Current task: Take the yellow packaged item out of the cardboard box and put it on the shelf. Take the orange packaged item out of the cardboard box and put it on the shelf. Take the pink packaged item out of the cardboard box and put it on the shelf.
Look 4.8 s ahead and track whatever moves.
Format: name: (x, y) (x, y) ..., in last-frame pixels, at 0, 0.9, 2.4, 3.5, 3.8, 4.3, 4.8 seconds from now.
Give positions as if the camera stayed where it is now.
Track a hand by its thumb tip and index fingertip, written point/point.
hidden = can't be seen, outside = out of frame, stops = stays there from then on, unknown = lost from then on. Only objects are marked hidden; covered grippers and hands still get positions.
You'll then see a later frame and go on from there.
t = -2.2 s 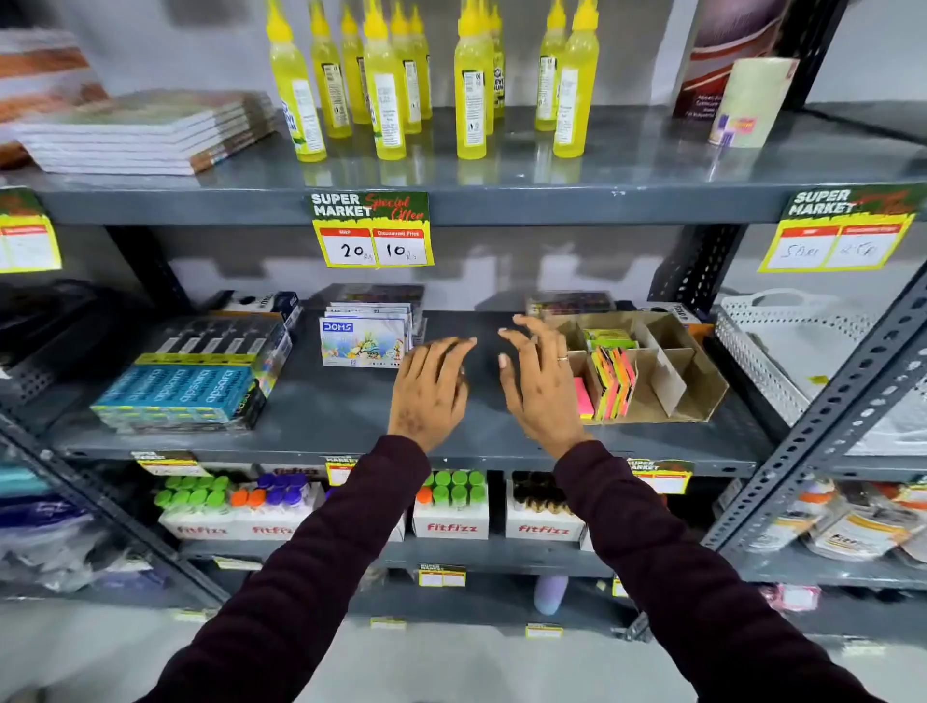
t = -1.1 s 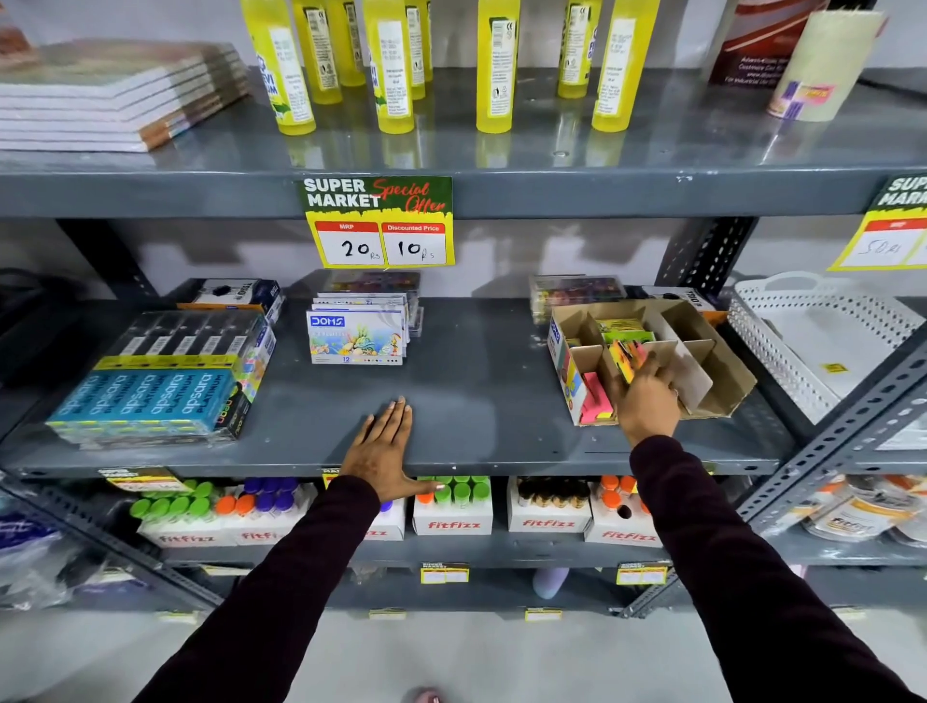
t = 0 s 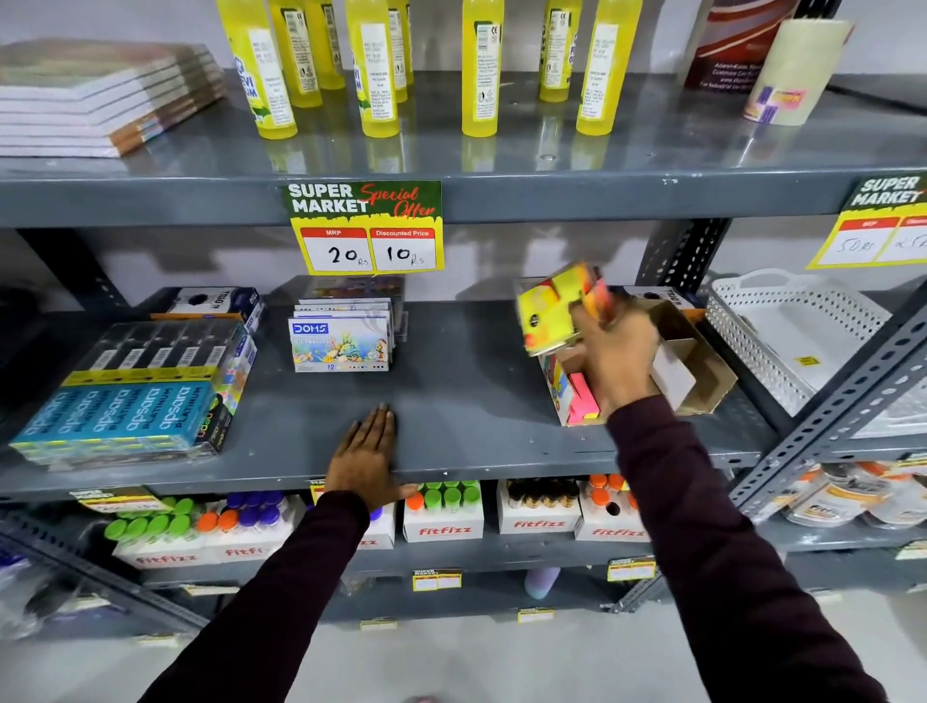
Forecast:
yellow sticky-note packet: (549, 316) (489, 387) (473, 354) stops
orange sticky-note packet: hidden hidden (489, 374) (411, 374) stops
pink sticky-note packet: hidden hidden hidden (489, 375) (437, 389) (433, 409) (433, 409)
yellow sticky-note packet: hidden hidden hidden hidden (529, 402) (518, 390) (500, 375)
right hand: (575, 307)/(585, 324) (494, 406)/(520, 371) (487, 410)/(526, 384) (493, 415)/(525, 393) (440, 438)/(478, 404) (474, 419)/(516, 395) (467, 374)/(498, 356)

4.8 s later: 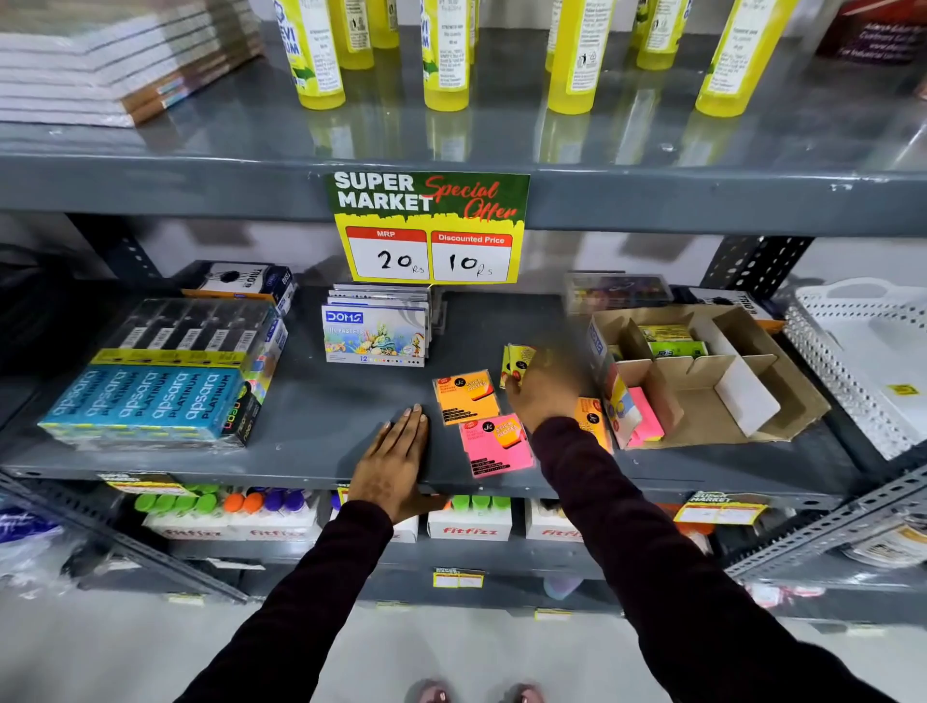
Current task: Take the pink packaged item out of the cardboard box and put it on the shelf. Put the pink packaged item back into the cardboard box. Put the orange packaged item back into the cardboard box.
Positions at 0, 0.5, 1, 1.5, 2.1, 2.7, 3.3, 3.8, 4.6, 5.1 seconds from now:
yellow sticky-note packet: (548, 384) (531, 368) stops
orange sticky-note packet: (591, 420) (563, 411) (532, 401) (465, 382) (469, 391) stops
pink sticky-note packet: hidden hidden (587, 431) (587, 431) (569, 423) (512, 425) (486, 446) (497, 454) (695, 408) (690, 410)
left hand: (451, 498)/(419, 419) (449, 486)/(419, 413) (441, 485)/(420, 414) (452, 497)/(421, 414) (426, 501)/(405, 436) (424, 498)/(404, 440) (411, 497)/(402, 443) (434, 496)/(413, 445) (450, 522)/(425, 448) (451, 517)/(425, 447)
right hand: (510, 380)/(545, 361) (530, 408)/(567, 390) (515, 419)/(553, 388) (449, 406)/(481, 377) (544, 447)/(588, 431) (491, 448)/(546, 401) (465, 464)/(522, 424) (480, 469)/(537, 417) (650, 421)/(693, 400) (649, 429)/(676, 417)

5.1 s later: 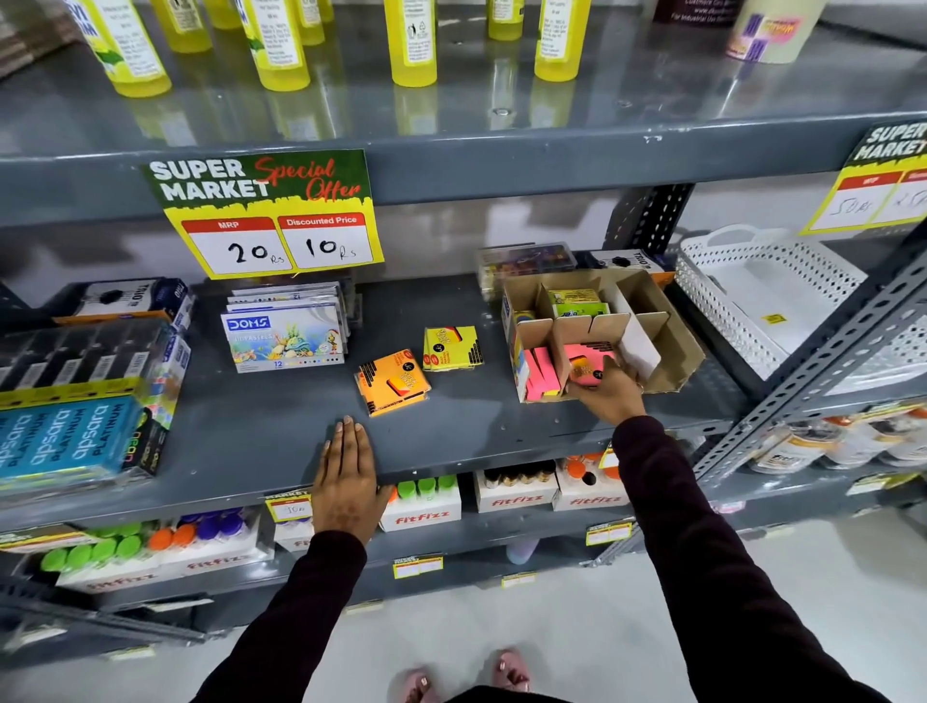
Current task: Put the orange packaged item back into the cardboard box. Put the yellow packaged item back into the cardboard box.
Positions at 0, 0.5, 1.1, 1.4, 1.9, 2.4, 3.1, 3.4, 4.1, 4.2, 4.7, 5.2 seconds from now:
yellow sticky-note packet: (452, 348) (452, 348) (452, 348) (452, 348) (452, 348) (452, 348) (452, 346) (439, 359) (577, 338) (576, 338) (584, 344) (586, 347)
orange sticky-note packet: (392, 381) (392, 381) (386, 377) (403, 392) (477, 361) (590, 353) (591, 363) (591, 363) hidden hidden hidden hidden
right hand: (567, 388)/(589, 373) (526, 356)/(534, 331) (374, 409)/(420, 365) (393, 426)/(436, 379) (458, 397)/(498, 360) (572, 362)/(600, 357) (436, 371)/(479, 338) (426, 383)/(473, 345) (565, 349)/(605, 346) (557, 350)/(597, 348) (547, 355)/(569, 353) (573, 370)/(573, 361)

